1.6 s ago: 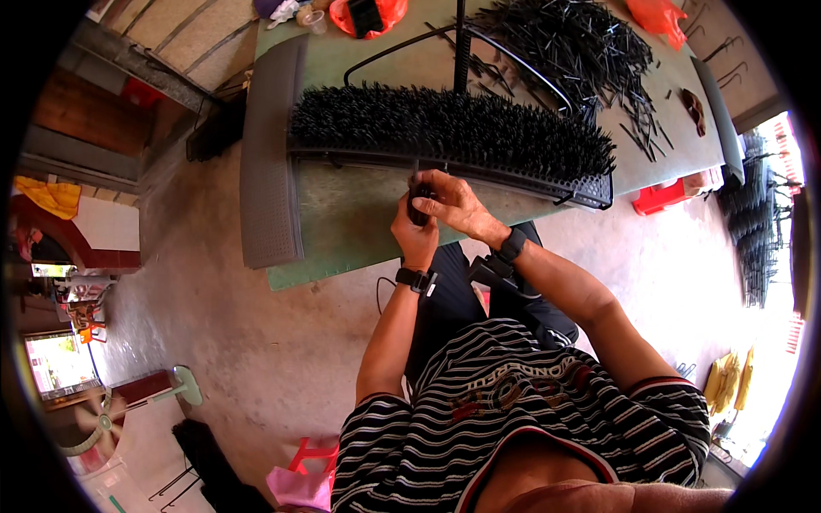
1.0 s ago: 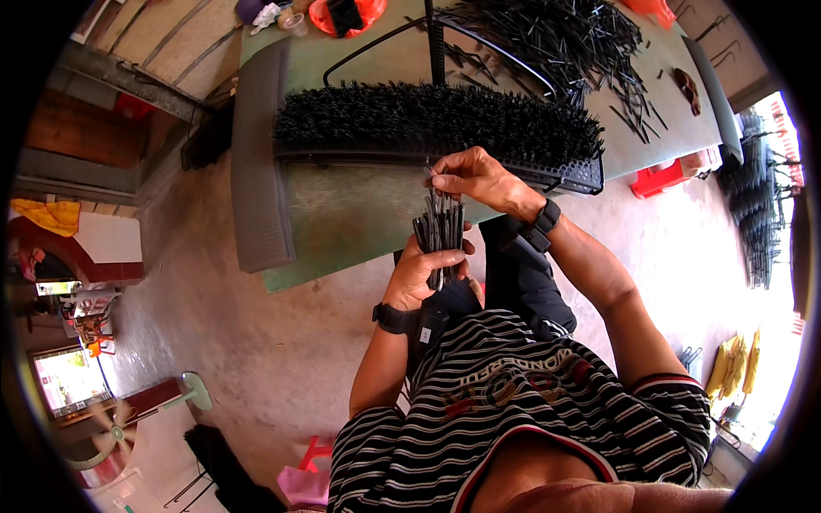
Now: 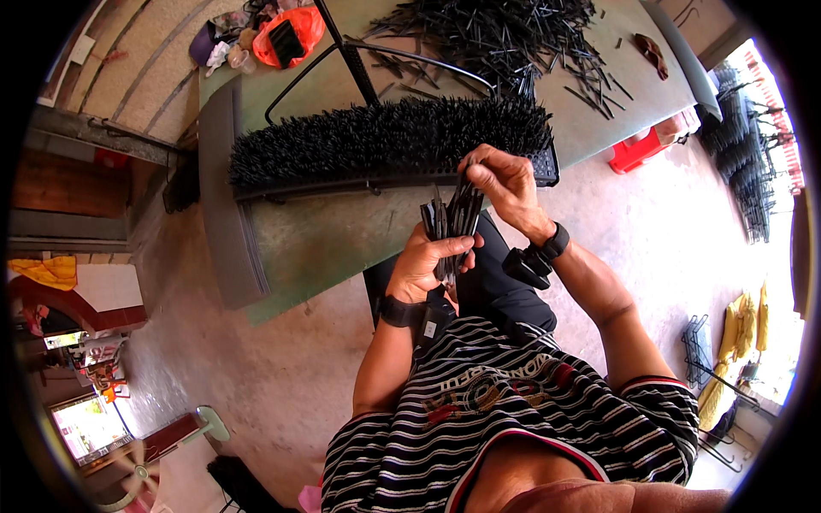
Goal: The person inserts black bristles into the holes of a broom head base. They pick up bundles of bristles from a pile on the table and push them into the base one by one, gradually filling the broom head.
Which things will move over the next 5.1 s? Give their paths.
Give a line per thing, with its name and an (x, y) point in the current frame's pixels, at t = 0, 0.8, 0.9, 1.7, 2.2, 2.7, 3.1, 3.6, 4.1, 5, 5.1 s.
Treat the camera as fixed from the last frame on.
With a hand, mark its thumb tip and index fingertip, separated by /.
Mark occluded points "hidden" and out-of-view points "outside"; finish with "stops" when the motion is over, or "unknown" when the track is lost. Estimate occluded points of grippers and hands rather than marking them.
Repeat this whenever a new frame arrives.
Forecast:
bundle of black bristles: (450, 228) (445, 234) (442, 235) (411, 248) (383, 245) (393, 245) (395, 249) (402, 259) (384, 257) (479, 198) (480, 201)
single black bristle: (463, 192) (472, 166) (466, 169) hidden hidden hidden hidden hidden hidden hidden hidden
single black bristle: hidden hidden hidden hidden hidden hidden (416, 240) (422, 211) (469, 187) (552, 148) (550, 148)
left hand: (470, 239)/(471, 227) (469, 247)/(469, 225) (467, 245)/(466, 223) (429, 245)/(430, 234) (393, 232)/(389, 226) (403, 233)/(401, 224) (403, 236)/(408, 230) (415, 250)/(415, 241) (393, 248)/(395, 244) (501, 197)/(494, 185) (502, 199)/(496, 187)
right hand: (472, 162)/(464, 165) (491, 114)/(482, 124) (487, 116)/(478, 126) (422, 211)/(428, 220) (454, 257)/(435, 242) (448, 280)/(423, 276) (440, 240)/(430, 234) (441, 226)/(431, 221) (434, 248)/(422, 232) (567, 139)/(575, 135) (565, 139)/(572, 134)

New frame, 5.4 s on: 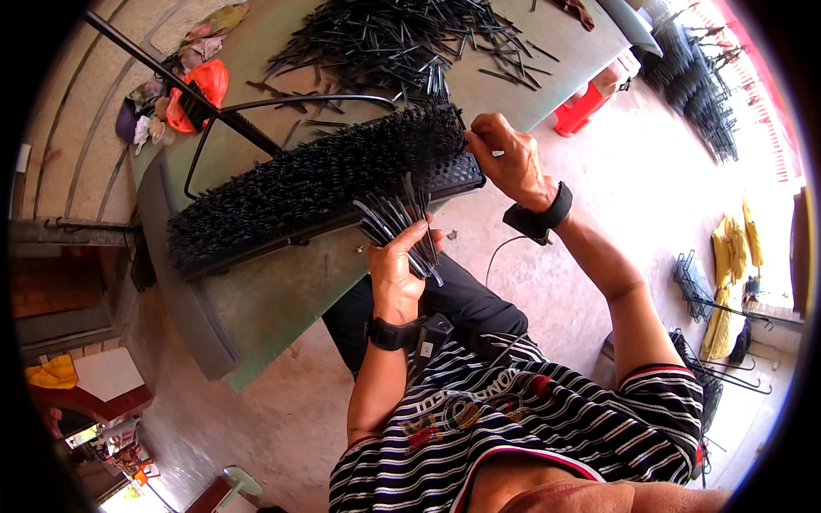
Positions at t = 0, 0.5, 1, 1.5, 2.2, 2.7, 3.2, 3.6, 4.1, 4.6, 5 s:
bundle of black bristles: (403, 231) (411, 230) (414, 230) (416, 230) (419, 229) (418, 231) (442, 237) (434, 236) (443, 235) (431, 238) (429, 240)
single black bristle: hidden hidden hidden hidden hidden hidden (449, 174) (446, 152) hidden hidden hidden
single black bristle: hidden hidden hidden hidden hidden hidden hidden hidden hidden (453, 183) (454, 203)
left hand: (422, 224)/(416, 213) (433, 225)/(426, 213) (437, 223)/(430, 217) (438, 223)/(431, 212) (439, 227)/(433, 215) (439, 230)/(432, 220) (463, 244)/(460, 226) (456, 241)/(453, 224) (464, 239)/(460, 227) (451, 241)/(450, 225) (450, 236)/(448, 222)
right hand: (470, 137)/(476, 130) (443, 186)/(447, 186) (488, 133)/(488, 125) (465, 155)/(467, 144) (456, 145)/(462, 137) (443, 153)/(447, 147) (457, 135)/(454, 138) (454, 141)/(458, 128) (426, 196)/(430, 186) (457, 131)/(455, 144) (450, 162)/(454, 172)

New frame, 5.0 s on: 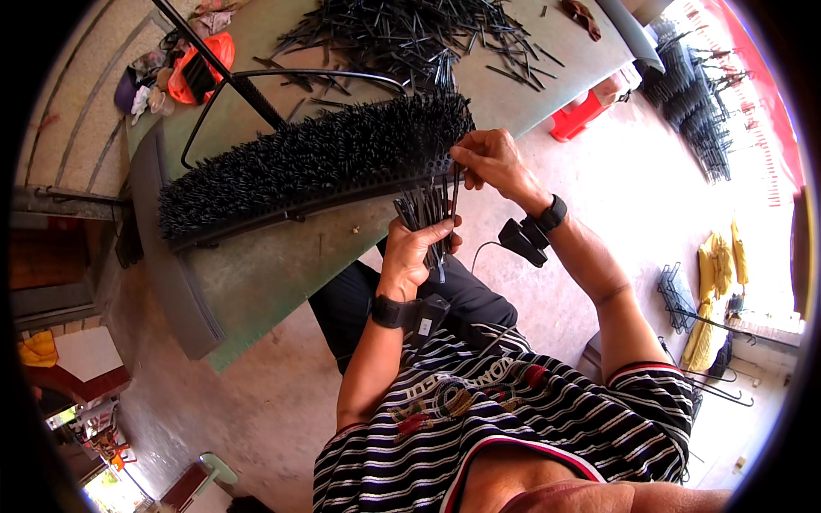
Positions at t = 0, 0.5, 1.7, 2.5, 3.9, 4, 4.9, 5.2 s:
bundle of black bristles: (428, 223) (418, 228) (418, 225) (434, 223) (438, 222) (437, 223) (453, 221) (447, 221)
single black bristle: (455, 190) (456, 139) hidden hidden hidden hidden hidden hidden
single black bristle: hidden hidden hidden hidden hidden hidden (452, 188) (461, 149)
left hand: (450, 221)/(448, 207) (441, 228)/(439, 216) (442, 224)/(436, 210) (459, 227)/(453, 213) (460, 229)/(457, 212) (458, 228)/(455, 212) (474, 234)/(470, 217) (467, 232)/(463, 215)
right hand: (455, 149)/(457, 160) (468, 125)/(471, 112) (446, 140)/(449, 131) (473, 128)/(476, 116) (484, 131)/(487, 124) (477, 133)/(479, 128) (455, 157)/(455, 164) (481, 124)/(481, 118)

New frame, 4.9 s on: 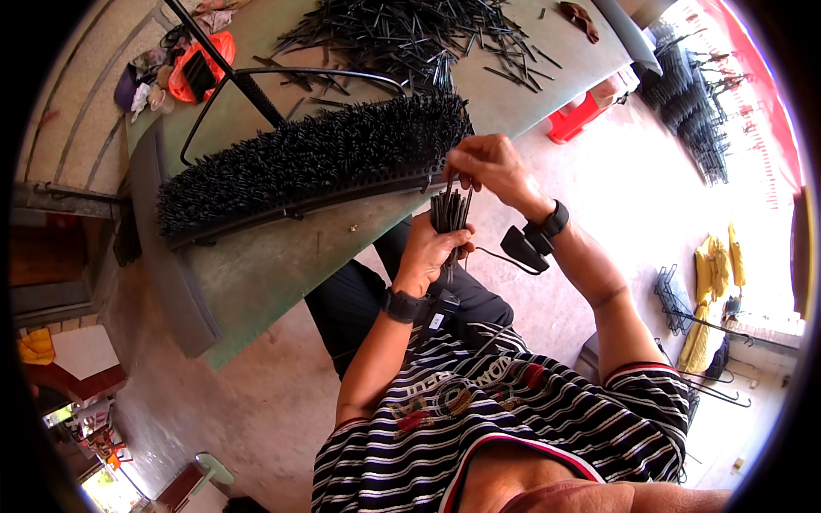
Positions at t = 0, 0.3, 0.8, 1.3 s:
single black bristle: (449, 187) (458, 148) (440, 159) hidden
right hand: (452, 156)/(452, 164) (478, 124)/(478, 119) (448, 153)/(449, 147) (457, 189)/(456, 185)

